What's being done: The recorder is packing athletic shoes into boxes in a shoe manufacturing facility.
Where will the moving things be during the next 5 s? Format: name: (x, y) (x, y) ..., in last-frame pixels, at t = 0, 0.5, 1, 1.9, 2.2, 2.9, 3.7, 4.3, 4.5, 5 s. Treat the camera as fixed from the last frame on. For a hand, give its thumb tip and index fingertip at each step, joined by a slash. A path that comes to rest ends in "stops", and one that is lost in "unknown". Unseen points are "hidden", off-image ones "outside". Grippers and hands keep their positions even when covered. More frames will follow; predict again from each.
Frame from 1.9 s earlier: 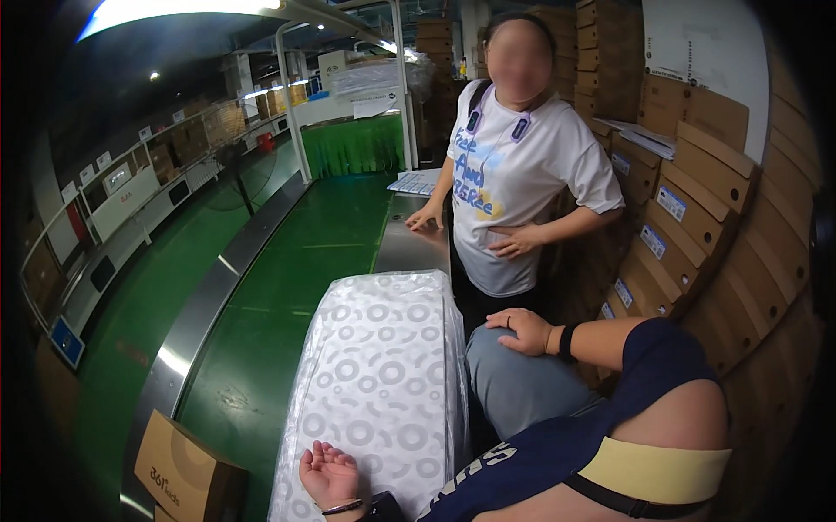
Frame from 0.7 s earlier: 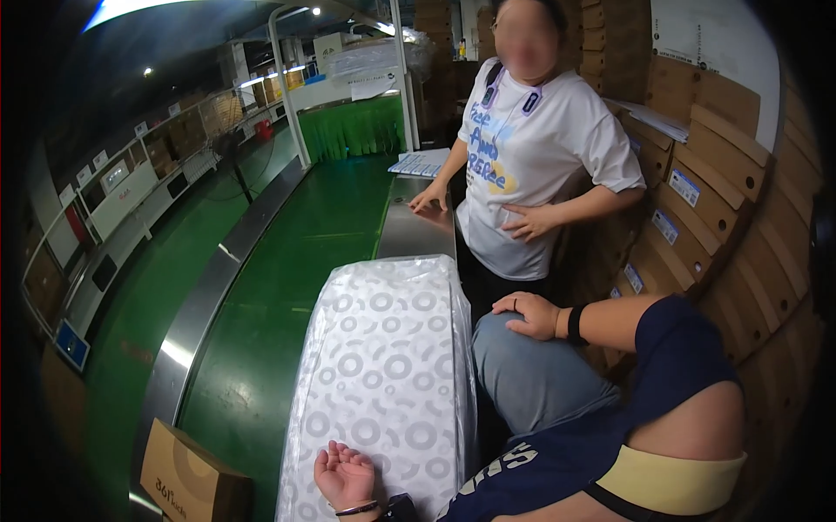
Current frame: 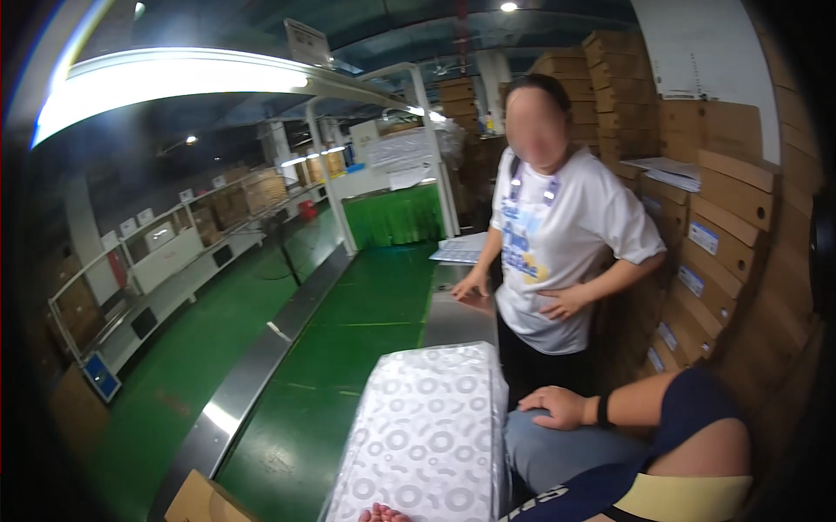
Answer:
left hand: (362, 512)/(375, 510) outside/(382, 521) outside/(378, 518) (370, 521)/(377, 516) (370, 519)/(376, 512) (374, 518)/(383, 510) outside/(348, 509) outside/(359, 498) outside/(366, 494) (389, 516)/(370, 493)
right hand: (535, 423)/(523, 410) (547, 439)/(535, 426) (549, 435)/(536, 422) (554, 430)/(547, 398) unknown

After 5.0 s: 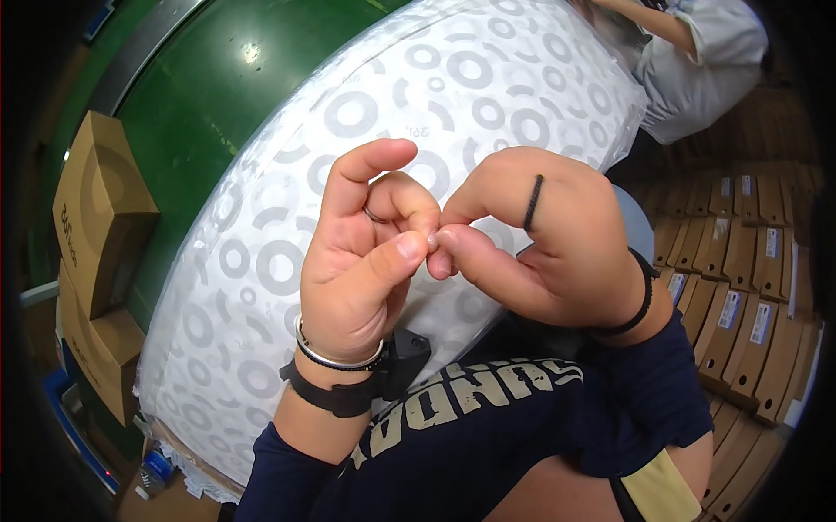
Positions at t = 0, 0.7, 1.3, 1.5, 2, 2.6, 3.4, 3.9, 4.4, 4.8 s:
left hand: (418, 238)/(402, 138) (439, 208)/(427, 144) (441, 205)/(423, 127) (439, 198)/(418, 121) (447, 200)/(419, 105) (456, 197)/(452, 157) (473, 182)/(472, 167) (479, 194)/(471, 166) (477, 188)/(457, 148) (488, 183)/(444, 114)
right hand: (463, 229)/(465, 226) (459, 202)/(481, 203) (466, 201)/(476, 197) (463, 194)/(469, 194) (473, 188)/(476, 190) (481, 194)/(492, 196) (494, 194)/(507, 194) (492, 198)/(515, 198) (507, 183)/(506, 170) (510, 199)/(492, 163)

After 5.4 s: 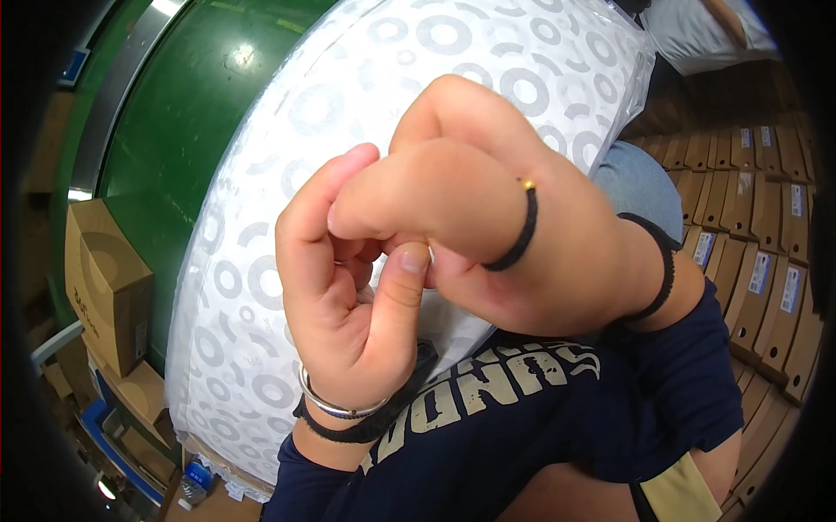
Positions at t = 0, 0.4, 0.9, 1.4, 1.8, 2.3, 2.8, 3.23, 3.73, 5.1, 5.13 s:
left hand: (420, 249)/(345, 155) (434, 256)/(369, 155) (395, 235)/(323, 146) (416, 245)/(312, 146) (422, 243)/(319, 136) (419, 240)/(316, 134) (427, 241)/(342, 128) (355, 238)/(332, 129) (371, 276)/(330, 143) (402, 274)/(278, 155) (414, 264)/(259, 160)
right hand: (452, 233)/(356, 237) (462, 226)/(358, 227) (453, 222)/(366, 245) (440, 242)/(370, 242) (434, 239)/(378, 243) (436, 237)/(381, 239) (426, 238)/(387, 246) (431, 251)/(418, 255) (392, 289)/(437, 252) (415, 249)/(452, 233) (416, 242)/(455, 229)

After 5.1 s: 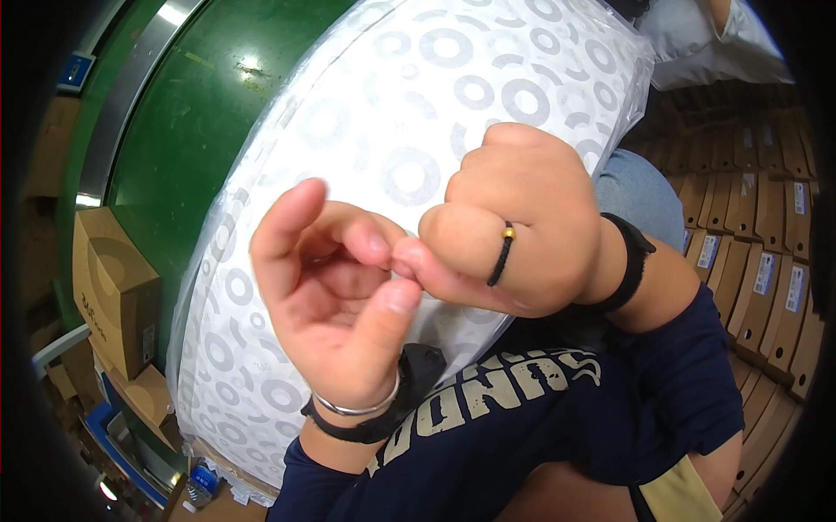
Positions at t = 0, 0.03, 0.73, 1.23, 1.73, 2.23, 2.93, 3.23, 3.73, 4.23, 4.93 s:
left hand: (398, 285)/(279, 173) (410, 275)/(261, 178) (413, 270)/(231, 211) (410, 260)/(291, 171) (401, 258)/(282, 194) (396, 253)/(355, 181) (395, 237)/(341, 189) (387, 236)/(341, 191) (438, 277)/(397, 187) (458, 325)/(442, 204) (454, 305)/(451, 205)
right hand: (412, 260)/(448, 244) (414, 252)/(450, 240) (430, 234)/(447, 236) (431, 245)/(445, 243) (436, 241)/(462, 246) (436, 258)/(447, 248) (440, 243)/(442, 246) (446, 263)/(435, 263) (464, 182)/(456, 159) (696, 89)/(686, 100) (705, 128)/(675, 123)

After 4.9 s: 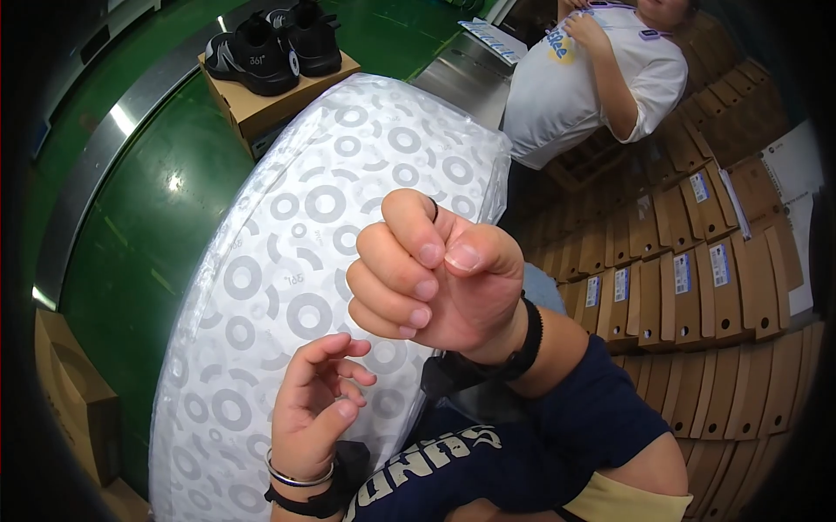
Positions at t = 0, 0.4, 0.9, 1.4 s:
left hand: (356, 403)/(343, 334) (341, 385)/(334, 327) (272, 358)/(284, 334) (276, 365)/(291, 346)
right hand: (469, 254)/(447, 259) (372, 235)/(369, 228) (322, 304)/(305, 267) (344, 87)/(346, 73)

